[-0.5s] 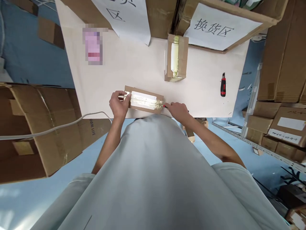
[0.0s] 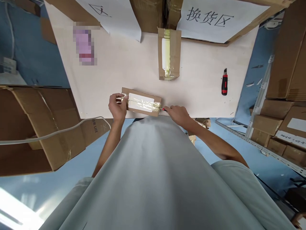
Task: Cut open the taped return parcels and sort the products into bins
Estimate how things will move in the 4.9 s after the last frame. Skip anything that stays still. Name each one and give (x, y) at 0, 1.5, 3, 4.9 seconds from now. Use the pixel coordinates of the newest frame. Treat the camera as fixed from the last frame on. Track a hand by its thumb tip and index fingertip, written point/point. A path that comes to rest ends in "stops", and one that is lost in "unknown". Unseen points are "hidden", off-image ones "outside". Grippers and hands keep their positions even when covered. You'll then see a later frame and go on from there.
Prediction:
small taped cardboard parcel: (142, 102) (135, 99) (132, 103) (130, 103)
red and black utility knife: (165, 109) (137, 105) (122, 114) (119, 115)
left hand: (126, 96)/(123, 96) (117, 93)/(118, 95) (123, 99)/(126, 92) (120, 99)/(124, 92)
right hand: (170, 112)/(166, 110) (131, 104)/(133, 97) (118, 117)/(127, 106) (120, 127)/(126, 115)

